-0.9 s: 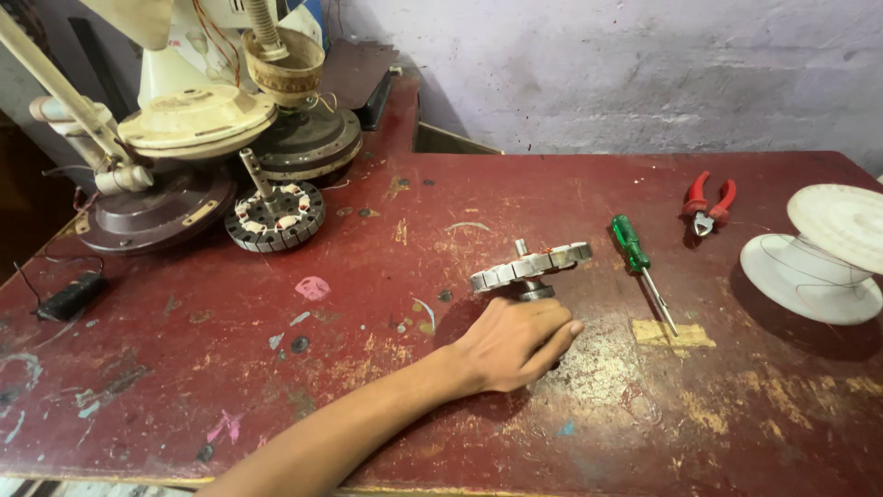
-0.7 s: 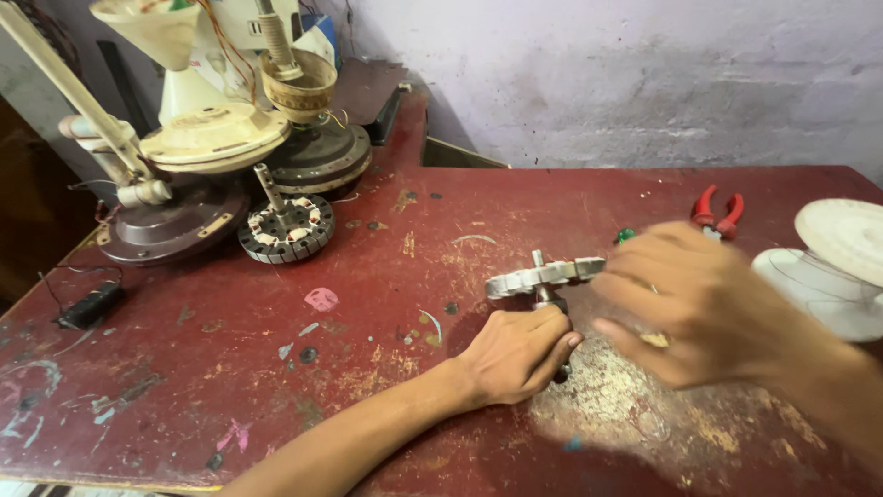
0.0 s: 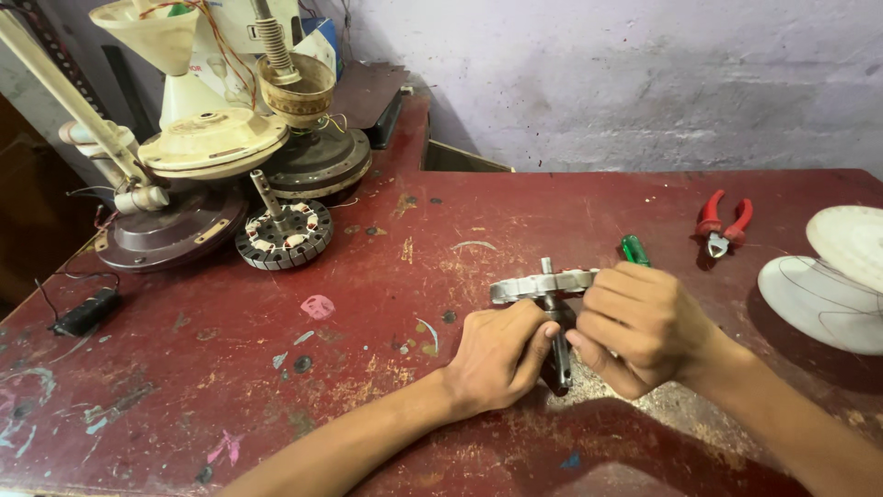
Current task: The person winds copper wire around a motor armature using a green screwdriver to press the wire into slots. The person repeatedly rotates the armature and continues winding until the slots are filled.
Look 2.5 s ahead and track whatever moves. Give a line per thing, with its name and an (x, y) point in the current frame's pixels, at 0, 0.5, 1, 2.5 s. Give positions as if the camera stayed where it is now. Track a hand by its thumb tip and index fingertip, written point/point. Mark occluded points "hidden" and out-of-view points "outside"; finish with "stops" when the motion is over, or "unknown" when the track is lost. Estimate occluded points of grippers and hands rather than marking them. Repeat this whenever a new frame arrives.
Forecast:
thin copper wire: hidden (588, 270) (601, 240) (614, 259)
left hand: (555, 332)/(546, 332) (555, 338)/(550, 335) (569, 354)/(555, 332) (573, 373)/(580, 294)
right hand: (582, 331)/(599, 329) (587, 283)/(603, 293) (646, 219)/(611, 224) (653, 219)/(645, 256)

